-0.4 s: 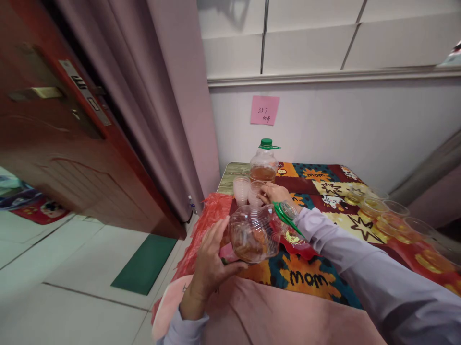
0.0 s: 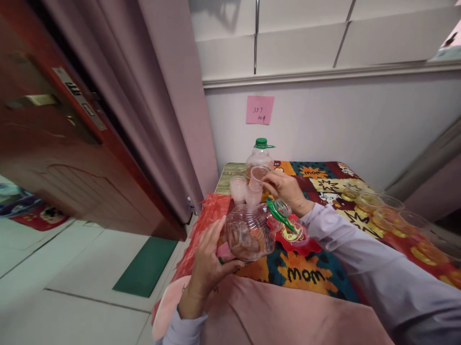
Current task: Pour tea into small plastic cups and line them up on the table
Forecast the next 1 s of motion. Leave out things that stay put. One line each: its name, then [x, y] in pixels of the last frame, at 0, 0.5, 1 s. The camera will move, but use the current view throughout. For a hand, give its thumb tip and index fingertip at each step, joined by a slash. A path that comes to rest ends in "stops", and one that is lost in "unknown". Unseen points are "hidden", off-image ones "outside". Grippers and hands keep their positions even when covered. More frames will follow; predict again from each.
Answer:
small clear plastic cup: [257, 178] [299, 218] [300, 221]
left hand: [242, 265]/[224, 219] [244, 256]/[226, 215] [248, 254]/[228, 213]
right hand: [262, 182]/[261, 185] [303, 221]/[302, 228] [310, 225]/[307, 212]

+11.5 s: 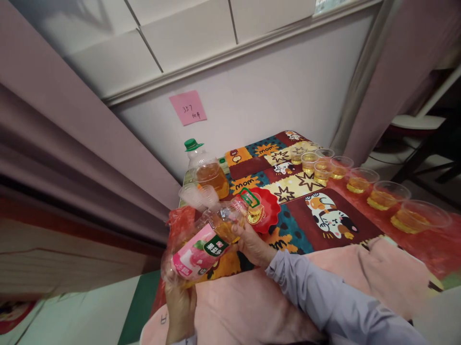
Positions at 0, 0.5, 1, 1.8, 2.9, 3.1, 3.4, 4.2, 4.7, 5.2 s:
clear tea bottle with pink label: [204, 247] [204, 246] [203, 242] [206, 238] [204, 236] [203, 237] [201, 238] [201, 240] [199, 242] [203, 242]
small clear plastic cup: [254, 209] [254, 209] [254, 209] [252, 204] [327, 172] [337, 175] [337, 178] [338, 179] [337, 179] [337, 184]
right hand: [229, 227]/[226, 211] [218, 247]/[226, 211] [209, 265]/[213, 219] [246, 209]/[251, 190] [321, 178]/[327, 167] [329, 180]/[337, 169] [329, 182]/[339, 175] [328, 179]/[343, 177] [328, 180]/[343, 177] [330, 176]/[344, 176]

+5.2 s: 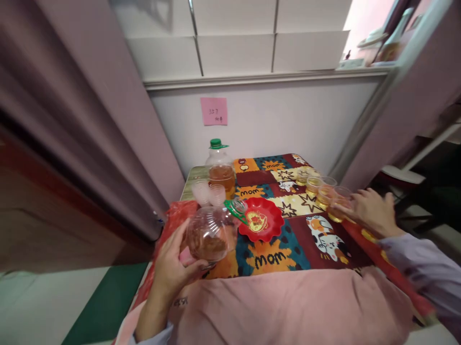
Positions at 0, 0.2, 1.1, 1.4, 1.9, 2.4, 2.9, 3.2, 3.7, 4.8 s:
clear tea bottle with pink label: [210, 236] [213, 235] [214, 242] [214, 241] [207, 237] [211, 234] [206, 234] [206, 232] [207, 231] [224, 234]
small clear plastic cup: hidden hidden [218, 198] [218, 196] [257, 213] [257, 215] [258, 219] [258, 219] [259, 218] [262, 218]
left hand: [206, 262]/[189, 220] [209, 265]/[190, 222] [210, 273]/[187, 227] [211, 277]/[187, 227] [204, 265]/[187, 223] [207, 258]/[189, 219] [203, 252]/[185, 219] [205, 249]/[185, 218] [205, 247]/[184, 218] [224, 255]/[200, 219]
right hand: [333, 200]/[343, 204] [322, 197]/[322, 196] [220, 201]/[218, 203] [219, 199]/[219, 201] [257, 213]/[261, 219] [266, 213]/[264, 206] [278, 220]/[279, 217] [282, 214]/[285, 212] [256, 222]/[261, 201] [230, 254]/[234, 212]

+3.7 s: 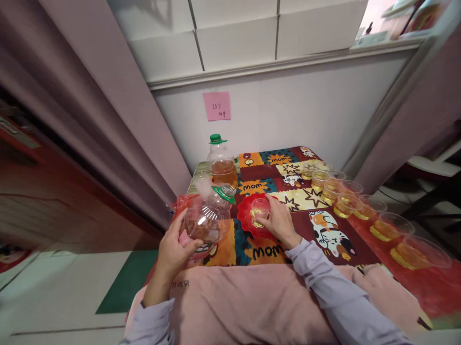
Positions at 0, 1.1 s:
clear tea bottle with pink label: [206, 222] [222, 225]
left hand: [202, 237]/[187, 210] [221, 245]/[201, 211]
right hand: [256, 216]/[262, 195] [224, 245]/[234, 206]

